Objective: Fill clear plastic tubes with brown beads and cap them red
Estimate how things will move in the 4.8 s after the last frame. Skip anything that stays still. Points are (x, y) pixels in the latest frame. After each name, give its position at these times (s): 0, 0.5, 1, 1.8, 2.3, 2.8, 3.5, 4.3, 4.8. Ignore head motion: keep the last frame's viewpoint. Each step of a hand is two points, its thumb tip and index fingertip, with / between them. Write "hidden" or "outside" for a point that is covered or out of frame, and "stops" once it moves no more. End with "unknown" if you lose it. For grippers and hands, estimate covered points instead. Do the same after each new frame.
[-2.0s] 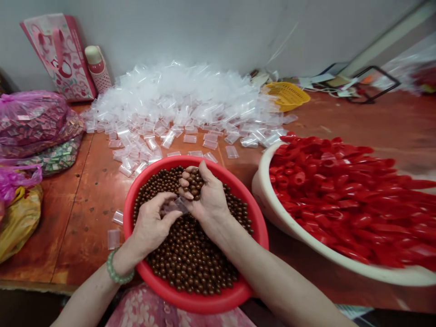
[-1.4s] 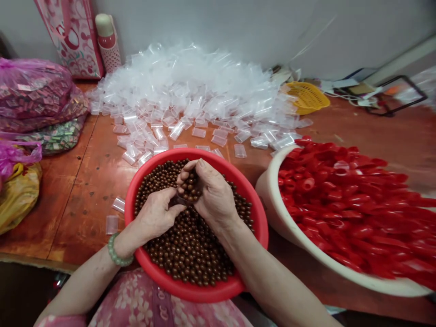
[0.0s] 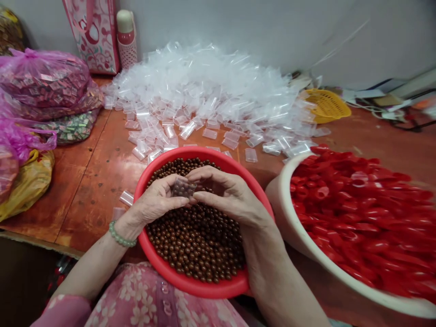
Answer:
clear plastic tube: (182, 189) (182, 190) (182, 189) (185, 188) (187, 189) (183, 193) (173, 184) (168, 183) (174, 187)
red plastic cap: hidden hidden hidden hidden hidden hidden (202, 172) (182, 182) (197, 175)
left hand: (196, 204)/(193, 188) (189, 209)/(192, 187) (187, 207)/(192, 186) (196, 191)/(194, 183) (197, 204)/(196, 186) (193, 210)/(195, 190) (193, 191)/(184, 187) (184, 186)/(178, 182) (187, 191)/(185, 187)
right hand: (194, 195)/(189, 181) (192, 194)/(191, 188) (200, 192)/(195, 180) (310, 205)/(301, 201) (298, 204)/(294, 210) unknown

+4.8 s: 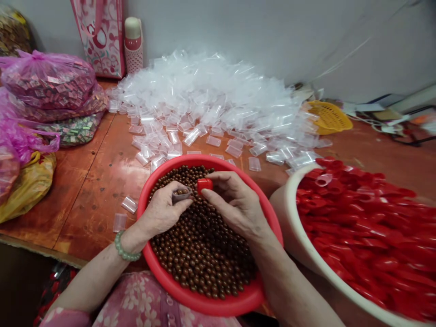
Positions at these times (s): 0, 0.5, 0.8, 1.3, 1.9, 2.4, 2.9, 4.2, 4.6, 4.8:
clear plastic tube: (181, 196) (185, 199) (187, 203) (187, 205) (182, 204) (180, 212) hidden (71, 213) stops
red plastic cap: (204, 185) (192, 190) (193, 196) (192, 198) (187, 195) (183, 200) hidden (82, 217) stops
clear plastic tube: (120, 223) (120, 223) (120, 223) (120, 223) (120, 223) (120, 223) (120, 223) hidden (170, 203) (173, 204)
clear plastic tube: (129, 204) (129, 204) (129, 204) (129, 204) (129, 204) (129, 204) (129, 204) hidden (186, 204) (188, 209)
left hand: (193, 201)/(191, 197) (197, 207)/(200, 203) (197, 212)/(202, 206) (197, 216)/(202, 213) (204, 206)/(198, 213) (182, 190)/(188, 204) unknown
right hand: (201, 192)/(201, 178) (195, 195)/(190, 187) (196, 200)/(190, 196) (196, 202)/(190, 197) (178, 215)/(184, 186) (172, 216)/(176, 189) (168, 219)/(169, 190) (182, 207)/(175, 195) (192, 209)/(178, 199) (193, 213)/(182, 203)

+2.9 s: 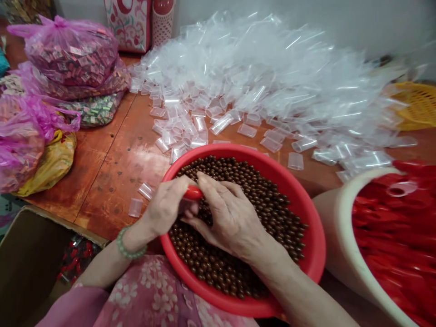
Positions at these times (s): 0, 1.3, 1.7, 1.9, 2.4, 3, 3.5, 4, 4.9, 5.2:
clear plastic tube: (136, 208) hidden (197, 193) (200, 194) (194, 203) (201, 203) (198, 199) (207, 199) (203, 210) (203, 208)
clear plastic tube: (146, 191) hidden (213, 196) (213, 201) (212, 200) (250, 194) hidden hidden (239, 193) (238, 196)
right hand: (190, 210)/(197, 179) (209, 199)/(201, 185) (223, 203)/(207, 190) (221, 206)/(208, 195) (216, 209)/(212, 203) (265, 196)/(252, 196) (246, 209)/(232, 209) (229, 211)/(220, 201) (234, 205)/(228, 188) (236, 204)/(230, 191)

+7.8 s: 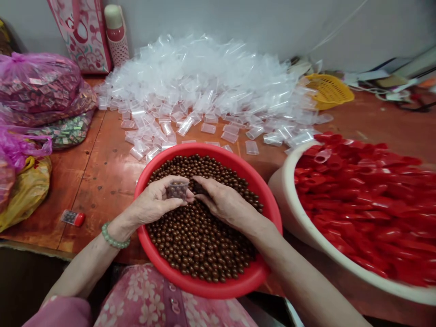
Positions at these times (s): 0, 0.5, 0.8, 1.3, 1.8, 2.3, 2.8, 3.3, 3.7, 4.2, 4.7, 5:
handful of red caps: hidden hidden hidden hidden hidden (360, 189) (235, 187) (230, 195) stops
handful of red caps: hidden hidden hidden hidden hidden hidden hidden hidden hidden (350, 160) (237, 179) (227, 180)
white basin of red caps: (362, 216) (362, 216) (362, 216) (362, 216) (362, 216) (362, 216) (362, 216) (372, 209) (377, 212) (386, 215) (365, 217) (365, 217)
left hand: (188, 202)/(190, 182) (182, 206)/(188, 180) (182, 199)/(187, 188) (184, 197)/(182, 189) (187, 200)/(185, 194) (189, 200)/(188, 197) (187, 199)/(187, 196) (183, 196)/(182, 192) (185, 196)/(185, 192) stops
right hand: (199, 193)/(191, 178) (200, 195)/(194, 172) (235, 193)/(228, 173) (318, 180)/(323, 163) (295, 184)/(289, 173) (335, 188)/(333, 184) (240, 200)/(232, 178) (315, 127)/(336, 114) unknown

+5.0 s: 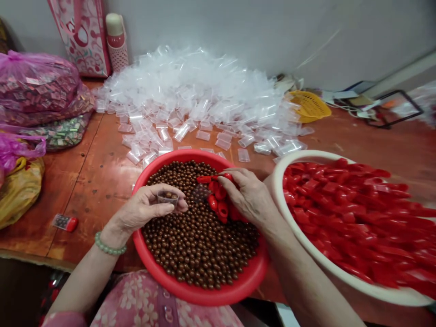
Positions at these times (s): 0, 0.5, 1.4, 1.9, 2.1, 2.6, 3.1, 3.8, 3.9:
clear plastic tube: (168, 199) (174, 199) (165, 195) (167, 192) (172, 194) (172, 201) (176, 205) (173, 204) (172, 202)
red plastic cap: hidden (215, 183) (193, 190) (183, 193) (191, 190) (177, 193) (179, 198) (176, 195) (175, 193)
left hand: (181, 209)/(184, 198) (186, 207)/(187, 194) (189, 201)/(178, 193) (185, 197)/(180, 191) (187, 200)/(185, 193) (195, 212)/(195, 209) (188, 217)/(192, 217) (191, 212)/(187, 215) (190, 209)/(188, 212)
right hand: (221, 178)/(217, 180) (212, 188)/(215, 177) (210, 184)/(206, 176) (187, 199)/(177, 186) (193, 193)/(187, 179) (182, 196)/(176, 193) (184, 204)/(182, 205) (169, 227)/(174, 192) (166, 225)/(172, 187)

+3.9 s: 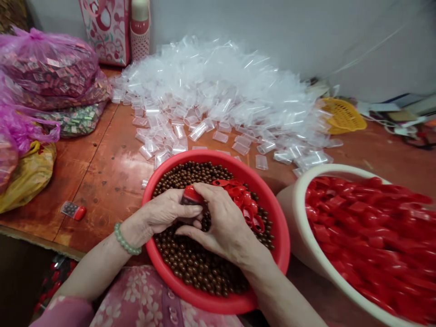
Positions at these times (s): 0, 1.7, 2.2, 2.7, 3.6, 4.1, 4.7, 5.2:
clear plastic tube: hidden hidden hidden hidden hidden hidden (159, 177) (176, 187)
clear plastic tube: hidden hidden hidden hidden hidden hidden (180, 175) (196, 187)
clear plastic tube: hidden hidden hidden hidden hidden hidden (198, 173) (221, 180)
right hand: (179, 225)/(191, 187) (204, 193)/(197, 185) (184, 188)/(179, 181) (181, 191)/(177, 181) (184, 191)/(180, 186) (186, 187)/(180, 178) (191, 180)/(177, 170) (198, 193)/(211, 188)

